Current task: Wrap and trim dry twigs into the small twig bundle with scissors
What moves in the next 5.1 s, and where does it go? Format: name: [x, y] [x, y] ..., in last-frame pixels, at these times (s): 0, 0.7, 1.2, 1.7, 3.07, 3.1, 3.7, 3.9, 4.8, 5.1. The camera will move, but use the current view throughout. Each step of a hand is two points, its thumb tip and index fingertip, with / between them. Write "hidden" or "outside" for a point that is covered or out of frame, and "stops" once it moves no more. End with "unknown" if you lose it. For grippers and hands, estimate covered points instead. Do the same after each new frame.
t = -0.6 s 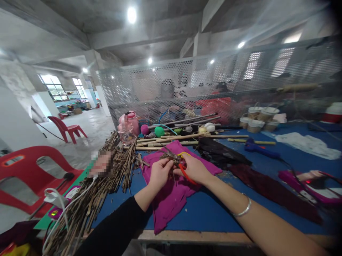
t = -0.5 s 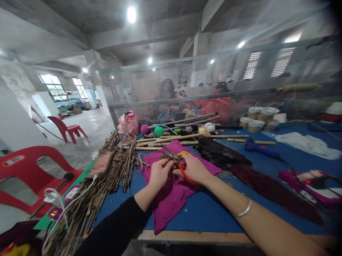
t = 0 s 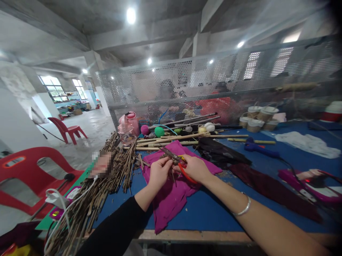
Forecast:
thin dry twig: [173, 171] [173, 165] [173, 165] [172, 164] [171, 167] [171, 167] [170, 164] [173, 162] stops
left hand: [173, 161]/[175, 160] [175, 162]/[177, 167] [174, 162]/[177, 168] [173, 161]/[175, 167] [172, 160]/[174, 161] [172, 160]/[174, 161] [171, 160]/[174, 165] [173, 161]/[176, 163] [176, 163]/[176, 170] [176, 163]/[178, 163]

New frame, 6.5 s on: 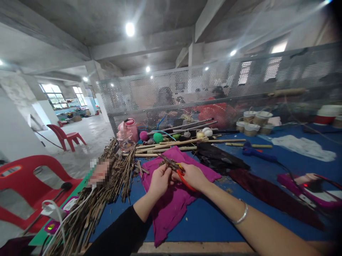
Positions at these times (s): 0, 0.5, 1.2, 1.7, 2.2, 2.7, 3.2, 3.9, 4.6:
scissors with red and yellow handles: [177, 170] [178, 169] [177, 169] [178, 169] [177, 169] [178, 170] [177, 169] [177, 168] [179, 161]
thin dry twig: [170, 169] [172, 170] [172, 170] [171, 169] [169, 170] [171, 170] [169, 169] [169, 167] [152, 153]
left hand: [173, 168]/[176, 167] [174, 169]/[175, 173] [174, 169]/[175, 171] [173, 168]/[176, 169] [171, 167]/[174, 166] [172, 168]/[174, 171] [171, 167]/[173, 164] [171, 167]/[172, 168] [153, 156]/[156, 156]
right hand: [174, 174]/[178, 170] [173, 176]/[177, 170] [173, 177]/[178, 169] [173, 174]/[176, 167] [173, 174]/[178, 168] [172, 176]/[177, 168] [173, 174]/[178, 169] [172, 176]/[176, 169] [175, 166]/[180, 158]

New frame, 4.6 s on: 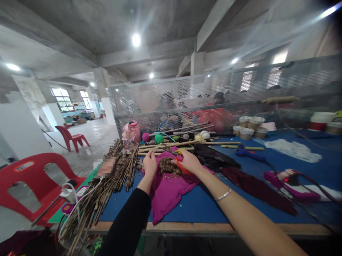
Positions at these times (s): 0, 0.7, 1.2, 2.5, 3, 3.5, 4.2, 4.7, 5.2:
scissors with red and yellow handles: [177, 158] [177, 165] stops
thin dry twig: [154, 150] [168, 161] [170, 162] stops
left hand: [154, 152]/[157, 153] [170, 161]/[171, 161] [172, 162]/[174, 165] [169, 162]/[171, 169] [170, 162]/[172, 170] [170, 162]/[172, 171] [169, 163]/[170, 171] [168, 162]/[171, 169] [170, 164]/[172, 165]
right hand: [173, 161]/[178, 156] [172, 168]/[174, 162] [172, 170]/[176, 162] stops

